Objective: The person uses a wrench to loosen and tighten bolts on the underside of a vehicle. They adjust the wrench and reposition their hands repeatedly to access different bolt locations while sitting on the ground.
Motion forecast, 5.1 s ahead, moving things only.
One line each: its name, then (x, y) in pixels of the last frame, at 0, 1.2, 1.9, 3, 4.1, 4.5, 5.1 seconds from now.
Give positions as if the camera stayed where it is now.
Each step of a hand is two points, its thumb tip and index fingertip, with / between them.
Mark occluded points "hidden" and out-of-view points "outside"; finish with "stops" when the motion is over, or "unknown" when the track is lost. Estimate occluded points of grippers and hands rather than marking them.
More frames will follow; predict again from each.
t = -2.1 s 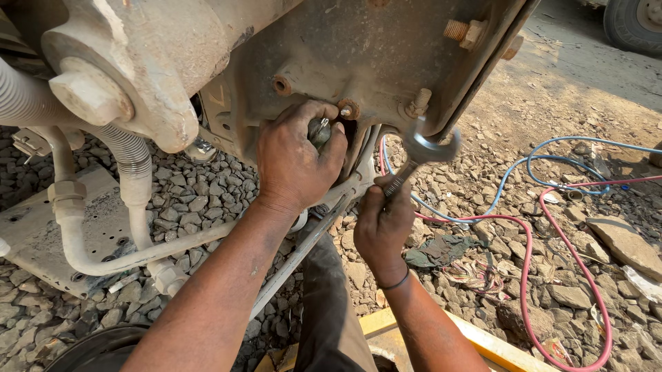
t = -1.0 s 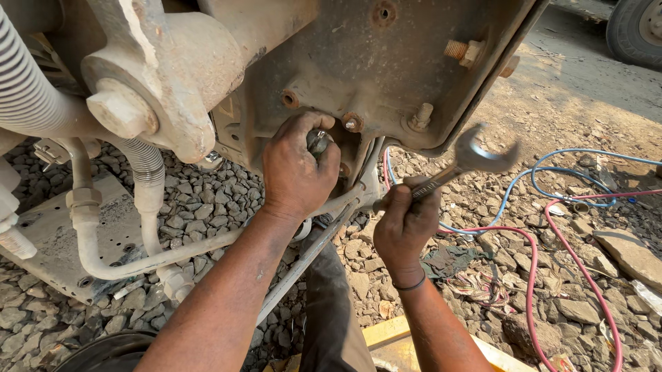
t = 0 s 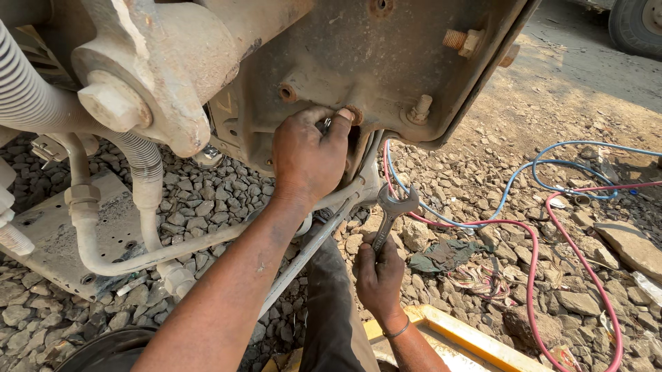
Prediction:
steel open-end wrench: (381, 237) (406, 196) (400, 169) (383, 233) (408, 180) (400, 173) (379, 230)
green-handled screwdriver: (323, 127) (328, 136) (312, 134) (263, 175) (303, 132) (305, 134) (264, 158)
left hand: (350, 109)/(339, 116) (339, 132)/(333, 108) (321, 131)/(318, 106) (367, 123)/(336, 117) (318, 119)/(311, 123) (320, 122)/(314, 116) (361, 116)/(342, 121)
right hand: (365, 243)/(364, 243) (385, 199)/(383, 198) (383, 172)/(383, 173) (368, 238)/(366, 238) (386, 176)/(386, 178) (383, 176)/(383, 178) (365, 239)/(362, 240)

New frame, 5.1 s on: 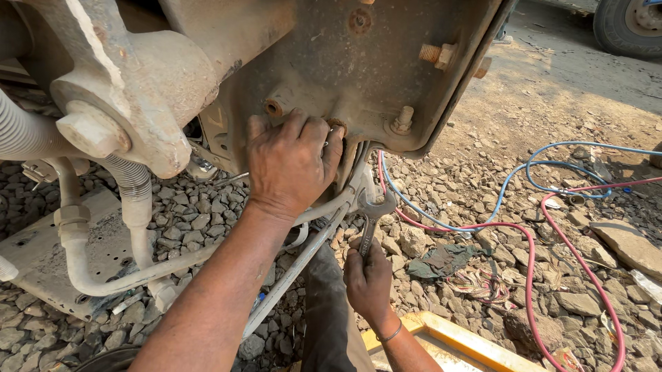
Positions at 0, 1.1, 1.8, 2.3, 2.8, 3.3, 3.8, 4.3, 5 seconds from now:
steel open-end wrench: (366, 241) (372, 257) (378, 192) (363, 249) (368, 186) (390, 204) (373, 228) (380, 190) (373, 209)
green-handled screwdriver: (242, 177) (241, 201) (305, 157) (250, 195) (249, 194) (248, 193) (247, 192) hidden hidden
left hand: (338, 131)/(320, 136) (332, 144)/(314, 142) (317, 148)/(309, 120) (336, 125)/(323, 134) (318, 145)/(308, 134) (330, 149)/(323, 121) (334, 127)/(318, 137) (318, 144)/(311, 132) (329, 121)/(322, 133)
right hand: (353, 250)/(349, 251) (357, 261)/(356, 262) (365, 196)/(365, 195) (350, 257)/(348, 256) (362, 195)/(366, 187) (367, 207)/(367, 209) (357, 233)/(357, 235) (361, 190)/(364, 190) (356, 213)/(356, 215)

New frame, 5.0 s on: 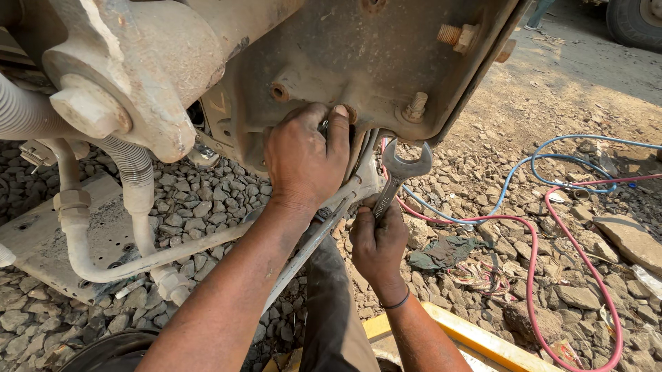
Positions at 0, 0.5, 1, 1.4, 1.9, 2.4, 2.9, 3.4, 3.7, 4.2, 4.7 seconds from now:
steel open-end wrench: (384, 202) (394, 183) (389, 196) (400, 195) (387, 207) (385, 218) (342, 311) stops
left hand: (343, 108)/(334, 120) (322, 127)/(320, 115) (350, 126)/(332, 121) (353, 118)/(330, 126) (344, 127)/(334, 113) (359, 126)/(328, 124) (354, 118)/(327, 119) (353, 119)/(331, 118) (353, 123)/(332, 116) (351, 126)/(333, 117) (348, 128)/(335, 115)
right hand: (366, 206)/(366, 208) (372, 181)/(375, 181) (373, 199)/(374, 199) (377, 196)/(379, 198) (367, 209)/(367, 211) (366, 220)/(365, 221) (332, 322)/(331, 316) stops

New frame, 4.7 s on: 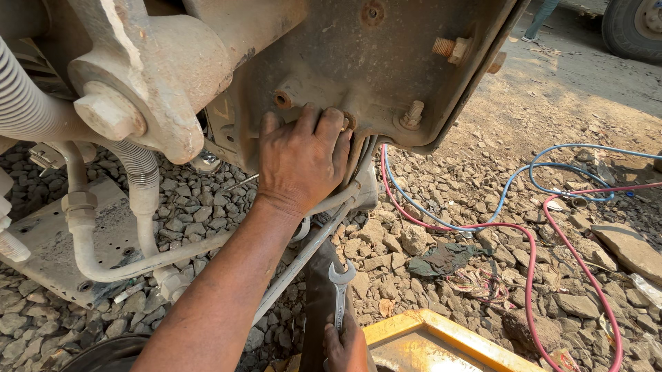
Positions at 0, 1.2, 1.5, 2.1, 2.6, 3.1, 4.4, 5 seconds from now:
green-handled screwdriver: (249, 179) (251, 193) (248, 185) (247, 182) (246, 182) (247, 179) (243, 183) (246, 187)
left hand: (347, 133)/(335, 121) (353, 126)/(327, 138) (353, 127)/(331, 127) (351, 129)/(327, 135) (349, 125)/(327, 136) (350, 126)/(327, 131) (358, 144)/(318, 120) (358, 139)/(318, 121)

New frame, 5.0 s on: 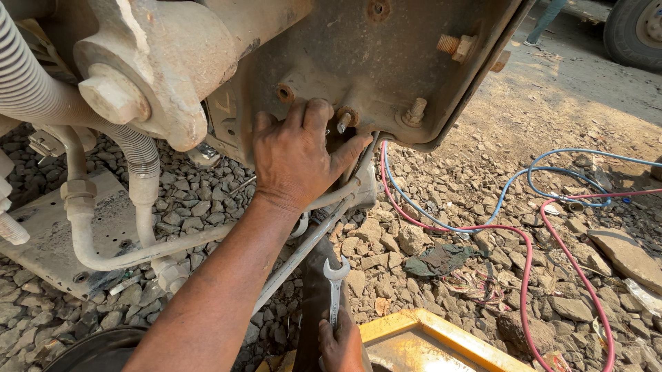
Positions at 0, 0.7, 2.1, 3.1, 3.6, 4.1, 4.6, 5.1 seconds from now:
steel open-end wrench: (334, 307) (333, 306) (332, 302) (323, 297) (328, 303) (323, 304) (291, 307) (285, 314)
green-handled screwdriver: (249, 181) (248, 175) hidden (260, 135) (258, 161) (257, 186) (248, 194) (117, 309)
left hand: (364, 136)/(324, 117) (345, 130)/(334, 114) (322, 117)/(307, 126) (270, 148)/(263, 141) (296, 155)/(274, 133) (259, 148)/(263, 145) (264, 147)/(251, 142) (58, 337)/(48, 344)
right hand: (323, 321)/(322, 315) (321, 320)/(322, 314) (321, 318)/(322, 313) (313, 310)/(314, 309) (316, 315)/(317, 313) (315, 317)/(317, 316) (284, 320)/(284, 320) (280, 331)/(282, 324)

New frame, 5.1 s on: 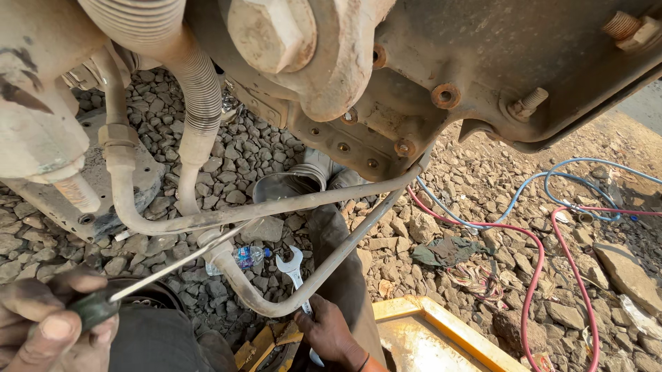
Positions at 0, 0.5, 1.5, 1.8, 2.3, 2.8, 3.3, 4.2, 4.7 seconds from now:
steel open-end wrench: (303, 299) (303, 298) (437, 216) (417, 269) (337, 301) (309, 309) (305, 309) (261, 270) (256, 292)
green-handled screwdriver: (140, 285) (227, 329) (323, 174) (311, 166) (294, 161) (288, 156) (282, 154) (288, 134) (301, 138)
left hand: (74, 314)/(61, 319) (214, 363)/(236, 345) (321, 196)/(334, 190) (303, 183)/(314, 176) (287, 169)/(292, 175) (284, 163)/(279, 172) (278, 160)/(276, 162) (295, 135)/(280, 144) (287, 150)/(296, 132)
right hand: (298, 317)/(299, 308) (297, 314)/(298, 306) (435, 225)/(437, 216) (402, 277)/(398, 271) (329, 309)/(327, 303) (301, 323)/(301, 313) (298, 325)/(297, 317) (257, 287)/(266, 281) (255, 308)/(261, 299)

